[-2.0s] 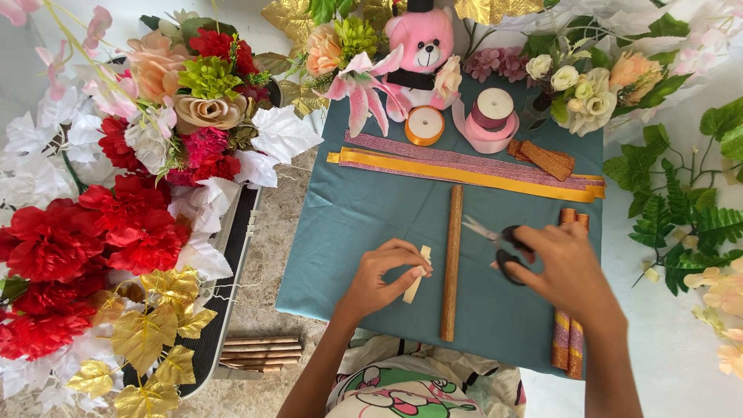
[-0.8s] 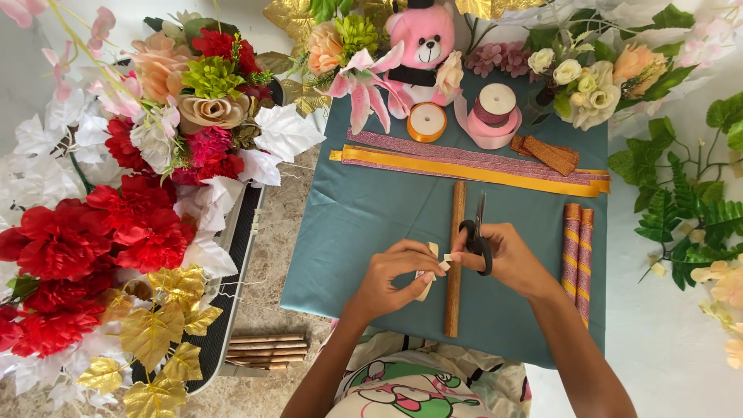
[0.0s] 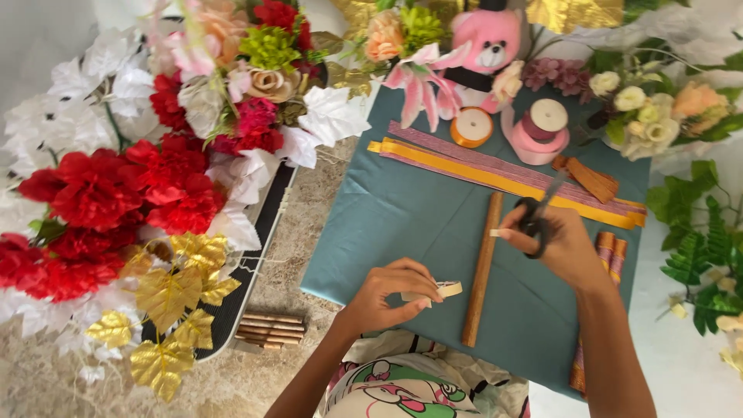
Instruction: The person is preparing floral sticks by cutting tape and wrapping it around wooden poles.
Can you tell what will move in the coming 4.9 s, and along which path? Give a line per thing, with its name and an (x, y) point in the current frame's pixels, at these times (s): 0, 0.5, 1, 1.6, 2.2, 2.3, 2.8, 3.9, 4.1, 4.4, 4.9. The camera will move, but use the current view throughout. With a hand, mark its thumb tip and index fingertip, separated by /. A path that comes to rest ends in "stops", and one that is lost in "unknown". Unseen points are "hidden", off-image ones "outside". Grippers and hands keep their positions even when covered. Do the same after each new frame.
black-handled scissors: (536, 215) (319, 202) (312, 209) (311, 210) (449, 200) (476, 253) (453, 313) (370, 193) (320, 166) stops
roll of cream tape: (435, 291) (397, 326) (392, 352) (385, 350) (374, 308) (374, 290) (390, 311) (376, 292) (382, 305) (382, 312) (389, 292)
left hand: (426, 303)/(436, 297) (413, 345)/(421, 336) (407, 359)/(414, 350) (400, 358)/(407, 356) (394, 315)/(398, 306) (394, 298)/(396, 292) (409, 302)/(408, 293) (391, 297)/(394, 287) (393, 311)/(393, 301) (395, 318)/(395, 310) (400, 318)/(401, 309)
right hand: (500, 235)/(505, 232) (327, 185)/(323, 187) (314, 192)/(311, 194) (315, 189)/(313, 192) (403, 203)/(400, 195) (419, 253)/(416, 246) (415, 299)/(407, 289) (351, 202)/(357, 197) (313, 184)/(327, 177) (310, 174)/(325, 172) (309, 175)/(332, 170)

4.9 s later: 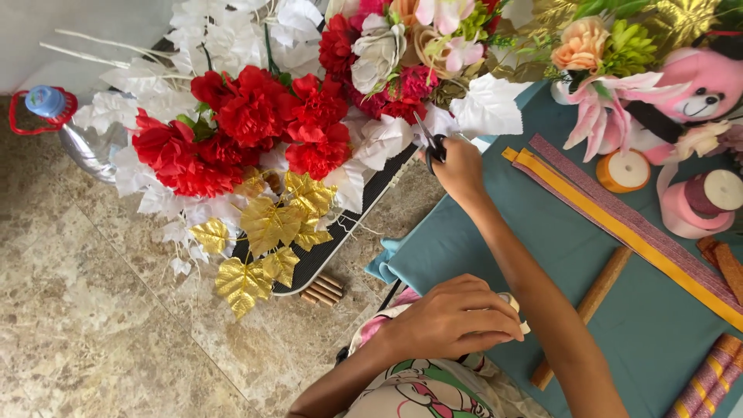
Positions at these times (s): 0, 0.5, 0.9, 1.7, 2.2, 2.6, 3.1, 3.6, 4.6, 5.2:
black-handled scissors: (431, 143) (669, 294) (634, 379) (614, 356) (596, 346) (603, 346) (608, 340) (691, 412) (637, 371) (634, 369)
roll of cream tape: (505, 311) (559, 344) (567, 334) (561, 344) (541, 322) (548, 324) (557, 332) (586, 332) (577, 343) (576, 347)
left hand: (509, 342)/(516, 334) (560, 360)/(575, 351) (573, 334)/(599, 333) (574, 340)/(579, 323) (550, 317)/(554, 302) (550, 325)/(557, 315) (559, 329)/(572, 325) (589, 325)/(608, 318) (589, 336)/(612, 322) (588, 338)/(605, 331)
right hand: (418, 153)/(440, 156) (612, 275)/(606, 269) (593, 349)/(601, 336) (591, 338)/(605, 338) (569, 332)/(580, 329) (574, 329)/(589, 332) (579, 325)/(574, 324) (662, 404)/(663, 390) (616, 389)/(661, 413) (615, 393)/(667, 416)

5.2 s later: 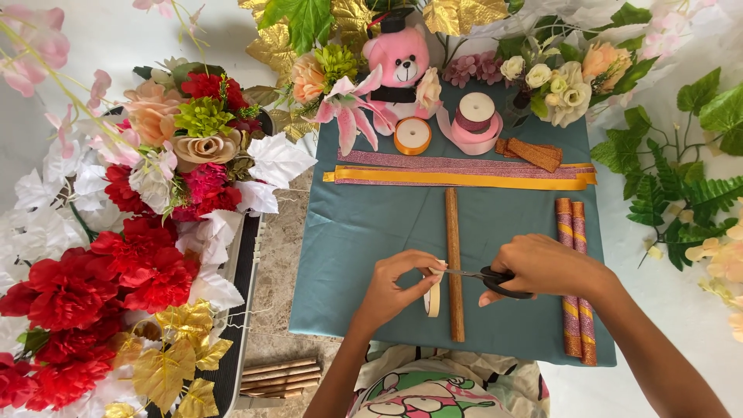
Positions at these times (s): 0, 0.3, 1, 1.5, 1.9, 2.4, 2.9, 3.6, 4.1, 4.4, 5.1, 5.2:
black-handled scissors: (485, 276) (489, 278) (465, 300) (445, 288) (321, 253) (263, 269) (268, 266) (255, 264) (255, 255) (259, 251) (453, 199) (468, 187)
roll of cream tape: (432, 291) (429, 289) (418, 314) (394, 314) (374, 361) (376, 371) (371, 358) (374, 351) (384, 354) (390, 356) (434, 275) (442, 255)
left hand: (436, 279)/(441, 266) (436, 281)/(442, 261) (423, 308)/(421, 281) (393, 314)/(386, 284) (387, 347)/(385, 330) (392, 360)/(391, 349) (386, 356)/(385, 344) (389, 351)/(387, 341) (396, 356)/(395, 347) (404, 358)/(403, 347) (434, 255)/(435, 247) (444, 231)/(445, 221)
right hand: (482, 305)/(526, 295) (482, 311)/(532, 290) (449, 270)/(437, 266) (421, 270)/(419, 265) (317, 267)/(311, 258) (271, 253)/(272, 252) (271, 249)/(269, 249) (241, 246)/(224, 238) (255, 233)/(217, 229) (269, 237)/(259, 235) (426, 206)/(417, 196) (443, 187)/(433, 184)

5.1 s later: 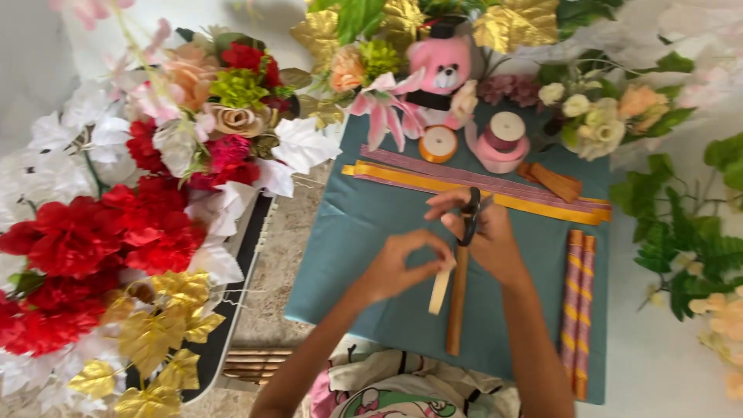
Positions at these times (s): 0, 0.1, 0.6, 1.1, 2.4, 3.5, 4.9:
black-handled scissors: (472, 215) (487, 206) (505, 207) (498, 211) (498, 220) (520, 213) (513, 265)
roll of cream tape: (440, 287) (450, 268) (448, 234) (450, 238) (451, 234) (460, 227) (453, 227)
left hand: (443, 267)/(445, 260) (456, 245)/(458, 236) (467, 200)/(465, 192) (467, 213)/(466, 207) (463, 218)/(462, 204) (470, 225)/(476, 205) (457, 225)/(470, 196)
right hand: (445, 217)/(437, 206) (463, 202)/(452, 197) (485, 197)/(477, 199) (477, 201)/(474, 202) (470, 215)/(472, 215) (493, 203)/(490, 207) (502, 278)/(516, 283)

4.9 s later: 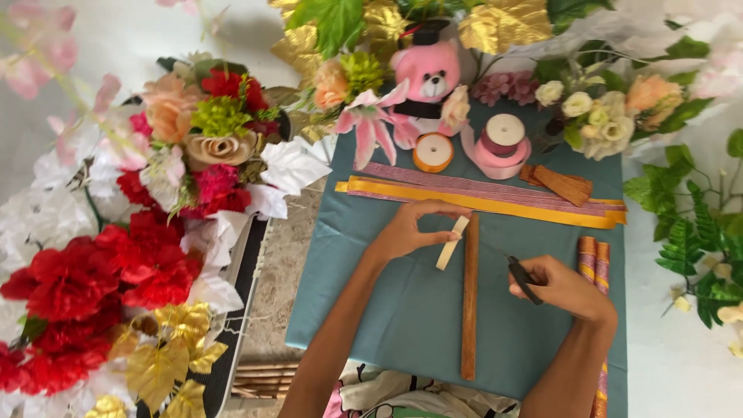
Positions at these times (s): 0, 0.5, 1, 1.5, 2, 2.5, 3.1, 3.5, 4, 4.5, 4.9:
black-handled scissors: (519, 275) (501, 271) (508, 266) (506, 263) (507, 255) (520, 219) (482, 214) (486, 210) (447, 229) (450, 228) (443, 230)
roll of cream tape: (452, 243) (453, 244) (455, 245) (455, 245) (458, 242) (452, 245) (452, 247) (446, 231) (399, 236) stops
left hand: (456, 240)/(468, 209) (460, 241)/(463, 223) (463, 245)/(474, 221) (464, 249)/(476, 221) (464, 241)/(473, 212) (465, 233)/(470, 227) (467, 245)/(473, 236) (446, 227)/(457, 209) (412, 211)/(413, 202) (424, 220)/(427, 208) (419, 213)/(423, 196)
right hand: (508, 290)/(524, 294) (493, 294)/(519, 295) (500, 279)/(519, 290) (503, 269)/(509, 289) (503, 266)/(516, 285) (520, 210)/(497, 213) (476, 214)/(462, 214) (478, 209)/(458, 208) (451, 239)/(458, 228) (452, 241)/(458, 230) (447, 245)/(455, 234)

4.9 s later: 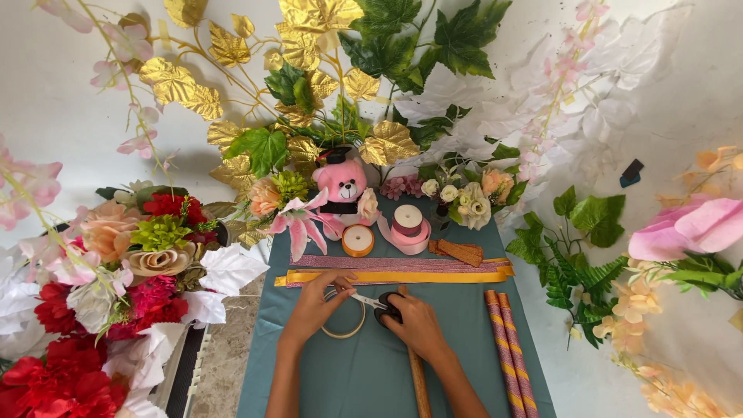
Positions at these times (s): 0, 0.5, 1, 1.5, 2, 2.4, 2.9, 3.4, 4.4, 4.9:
black-handled scissors: (378, 304) (367, 316) (355, 313) (348, 310) stops
left hand: (353, 291)/(354, 276) (282, 266)/(294, 245) (276, 300)/(331, 250) (320, 296)/(363, 265) (318, 298)/(358, 256) (309, 259)/(348, 240) (305, 245)/(330, 230) (295, 245)/(319, 227) (304, 247)/(329, 231) (300, 258)/(316, 265)
right hand: (384, 317)/(389, 306) (371, 322)/(371, 310) (358, 301)/(363, 295) (318, 299)/(312, 288) (307, 305)/(311, 295) (225, 354)/(233, 344) (233, 313)/(244, 304) (233, 312)/(244, 304) (229, 315)/(245, 308) (332, 293)/(341, 293)

